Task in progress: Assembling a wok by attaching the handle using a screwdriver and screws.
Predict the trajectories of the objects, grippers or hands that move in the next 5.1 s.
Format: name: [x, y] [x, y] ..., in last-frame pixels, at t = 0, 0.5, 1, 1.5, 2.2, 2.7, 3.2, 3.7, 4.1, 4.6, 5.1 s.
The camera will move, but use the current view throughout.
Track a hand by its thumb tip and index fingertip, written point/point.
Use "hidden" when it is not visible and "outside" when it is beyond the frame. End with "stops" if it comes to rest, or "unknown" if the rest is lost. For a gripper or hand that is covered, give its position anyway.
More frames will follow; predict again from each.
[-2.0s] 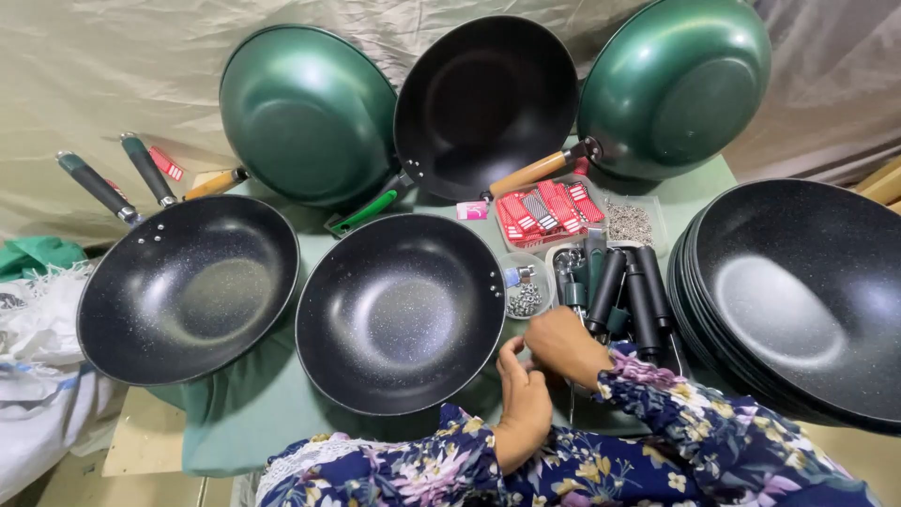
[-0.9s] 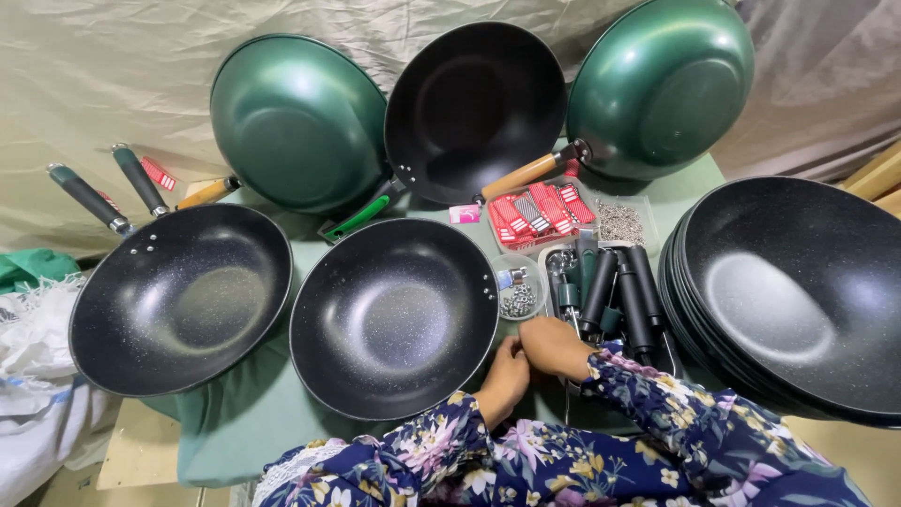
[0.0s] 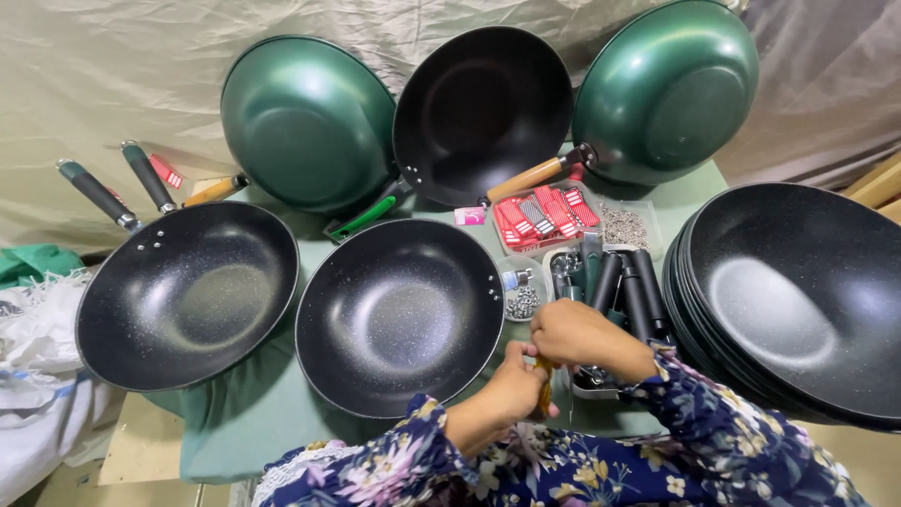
yellow-handled screwdriver: [543, 375] [475, 261] [443, 271] [443, 282] stops
left hand: [541, 371]/[535, 354] [458, 262]/[466, 266] [429, 286]/[433, 270] [423, 296]/[431, 277] [423, 296]/[430, 277] [426, 298]/[425, 287] [426, 297]/[423, 282] [429, 298]/[421, 283] [424, 297]/[418, 282] [424, 299]/[414, 286] [434, 295]/[416, 286]
right hand: [542, 339]/[538, 360] [542, 247]/[531, 220] [504, 273]/[503, 265] [504, 274]/[501, 268] stops

